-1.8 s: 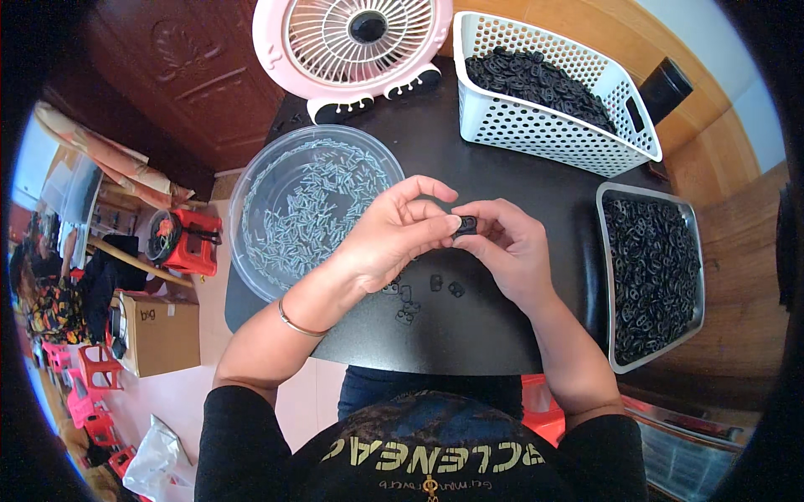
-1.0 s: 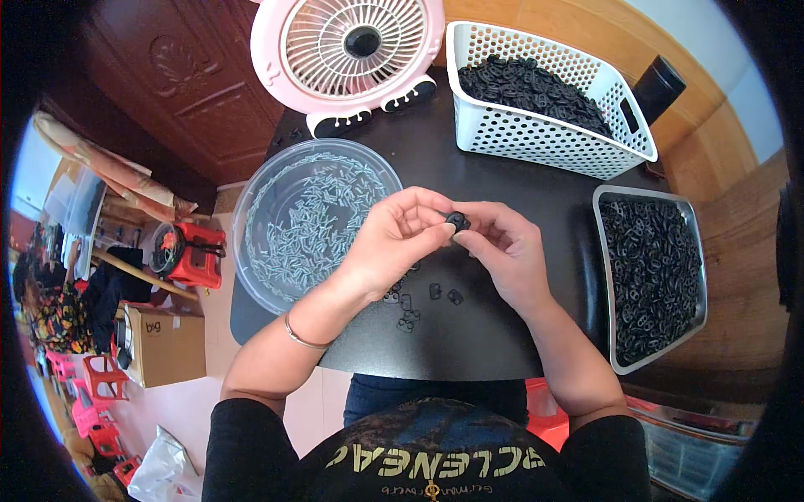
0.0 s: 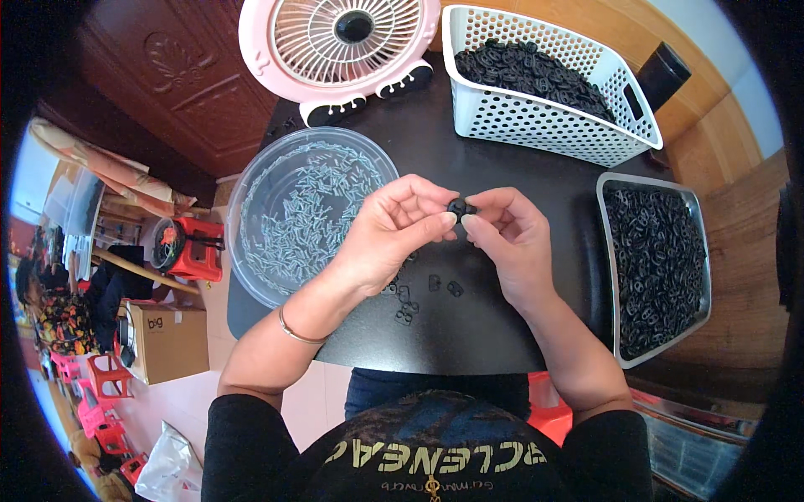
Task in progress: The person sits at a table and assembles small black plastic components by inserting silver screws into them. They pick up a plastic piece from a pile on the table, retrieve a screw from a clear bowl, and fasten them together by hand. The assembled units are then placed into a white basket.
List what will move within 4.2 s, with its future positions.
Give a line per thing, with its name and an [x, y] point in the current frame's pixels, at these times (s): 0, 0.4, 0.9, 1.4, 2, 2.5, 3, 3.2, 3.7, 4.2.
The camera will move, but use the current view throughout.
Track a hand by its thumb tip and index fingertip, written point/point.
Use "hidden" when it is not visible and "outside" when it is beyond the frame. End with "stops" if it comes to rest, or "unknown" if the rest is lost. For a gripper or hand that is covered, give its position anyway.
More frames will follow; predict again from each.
black plastic buckle assembly: [460, 208] [460, 215] [456, 215] [458, 222] [463, 226] [466, 225] [566, 41] hidden hidden hidden
right hand: [469, 222]/[471, 204] [469, 226]/[472, 212] [459, 233]/[459, 199] [452, 240]/[453, 209] [455, 239]/[457, 211] [457, 238]/[459, 212] [568, 60]/[586, 31] [530, 106]/[544, 66] [487, 204]/[482, 192] [472, 222]/[466, 213]

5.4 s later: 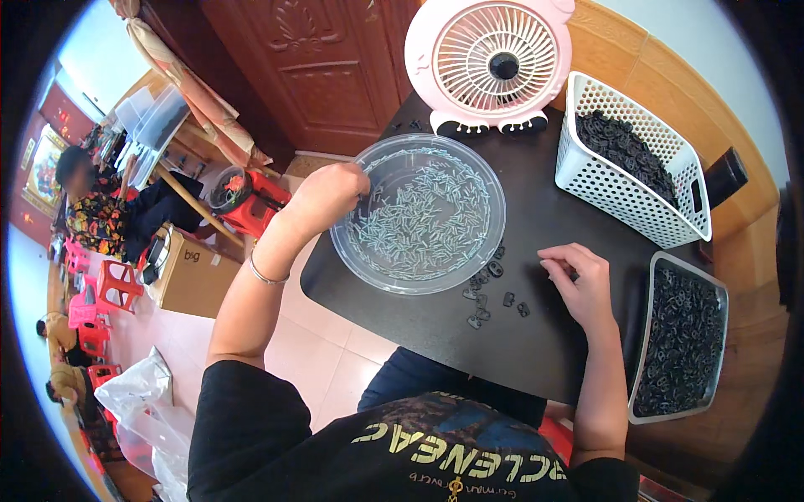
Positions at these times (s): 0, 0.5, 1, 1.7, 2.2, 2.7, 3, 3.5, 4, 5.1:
small black plastic insert: [523, 309] [523, 309] [525, 303] [564, 247] [551, 249] [548, 249] [550, 248] [552, 244] [545, 245] [567, 237]
small silver screw: hidden hidden [546, 216] [544, 242] [545, 245] [543, 246] [544, 247] hidden hidden [560, 237]
left hand: [352, 195]/[360, 189] [362, 185]/[363, 182] [541, 215]/[547, 205] [539, 243]/[544, 226] [537, 244]/[540, 224] [536, 246]/[541, 226] [539, 248]/[546, 217] [540, 234]/[536, 244] [540, 240]/[535, 250] [504, 307]/[514, 290]
right hand: [548, 262]/[546, 253] [539, 281]/[540, 272] [527, 311]/[530, 295] [565, 252]/[563, 227] [554, 257]/[556, 242] [552, 257]/[553, 245] [554, 255]/[553, 243] [557, 252]/[556, 237] [552, 253]/[551, 241] [566, 240]/[565, 233]

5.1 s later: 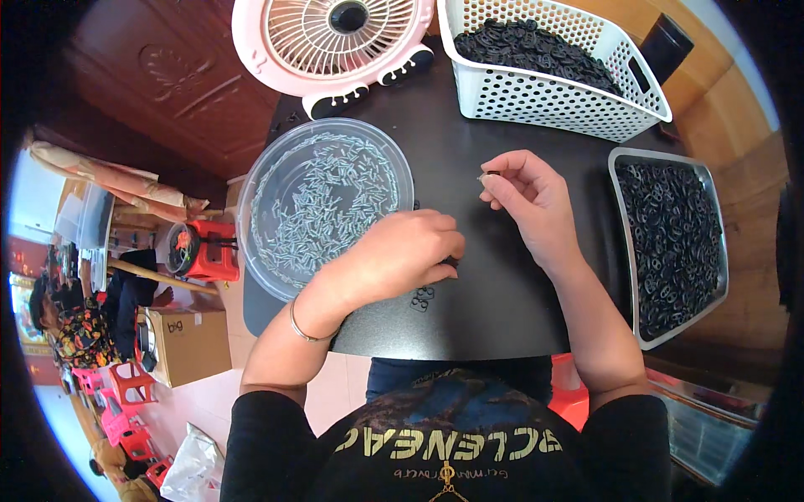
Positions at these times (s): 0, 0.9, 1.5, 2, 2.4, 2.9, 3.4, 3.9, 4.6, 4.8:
small black plastic insert: [490, 174] [485, 182] [474, 190] [471, 190] [465, 196] [466, 190] [467, 190] [468, 191] [464, 190] [467, 198]
black plastic buckle frame: hidden [434, 220] [452, 191] [461, 190] [455, 195] [458, 189] [461, 188] [462, 189] [461, 190] [463, 198]
small silver screw: [481, 178] [475, 186] [465, 191] hidden hidden hidden hidden hidden hidden hidden
left hand: [447, 278]/[451, 255] [436, 225]/[436, 211] [446, 197]/[447, 181] [451, 201]/[454, 185] [448, 204]/[450, 185] [450, 196]/[450, 175] [454, 199]/[455, 173] [455, 201]/[453, 185] [452, 192]/[456, 178] [451, 195]/[453, 172]
right hand: [489, 179]/[487, 170] [486, 187]/[481, 176] [480, 198]/[475, 182] [479, 200]/[476, 182] [475, 205]/[472, 190] [479, 197]/[479, 183] [479, 195]/[481, 185] [479, 195]/[481, 187] [473, 203]/[473, 176] [466, 216]/[464, 181]

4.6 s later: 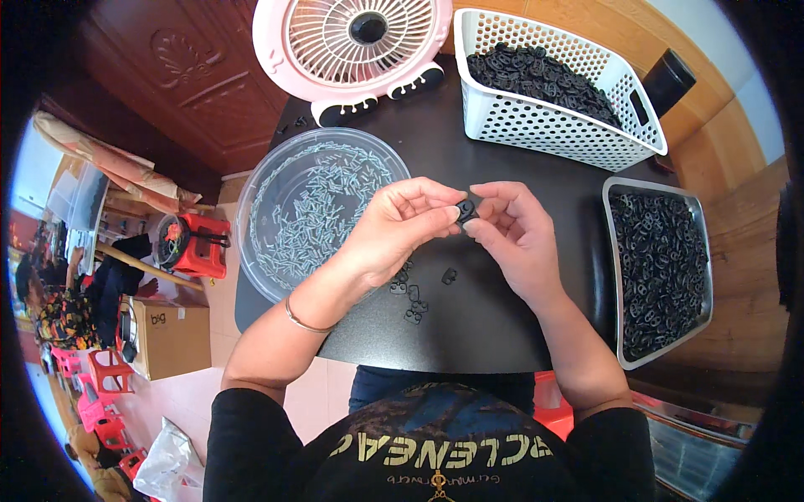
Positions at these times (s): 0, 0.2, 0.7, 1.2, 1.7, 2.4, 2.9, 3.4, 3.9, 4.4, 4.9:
small black plastic insert: [466, 210] [468, 217] [466, 227] [464, 232] [464, 231] [468, 213] [469, 208] [468, 213] [468, 222] stops
black plastic buckle frame: [465, 210] [467, 217] [465, 227] [462, 232] [462, 231] [466, 213] [468, 208] [467, 213] [467, 222] stops
left hand: [454, 211]/[459, 197] [454, 214]/[456, 191] [453, 223]/[455, 191] [450, 229]/[455, 189] [448, 227]/[453, 187] [457, 215]/[461, 195] [454, 211]/[454, 193] [454, 212]/[457, 206] [455, 218]/[454, 196] stops
right hand: [473, 223]/[475, 197] [466, 234]/[467, 200] [465, 242]/[466, 212] [458, 250]/[457, 219] [457, 245]/[457, 214] [473, 227]/[468, 197] [473, 225]/[469, 192] [473, 224]/[468, 194] [465, 241]/[464, 208] stops

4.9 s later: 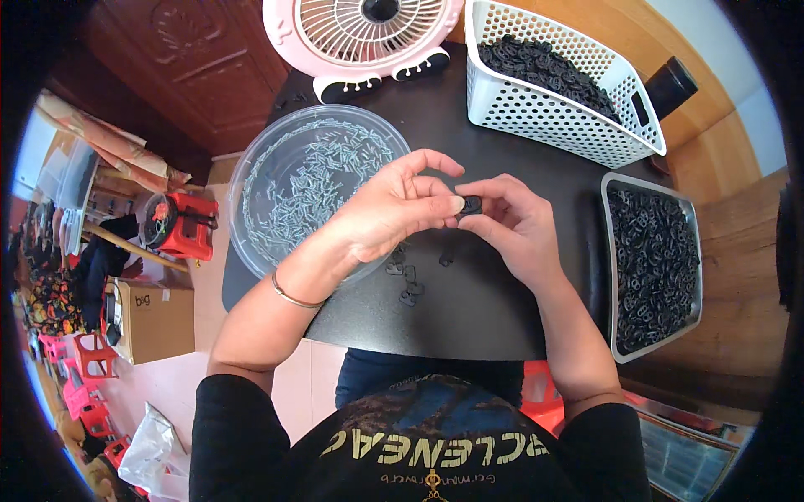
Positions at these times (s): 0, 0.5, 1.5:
left hand: [459, 200]/[459, 172] [456, 188]/[453, 174] [416, 327]/[416, 307]
right hand: [463, 223]/[465, 191] [557, 109]/[574, 80] [688, 283]/[693, 265]

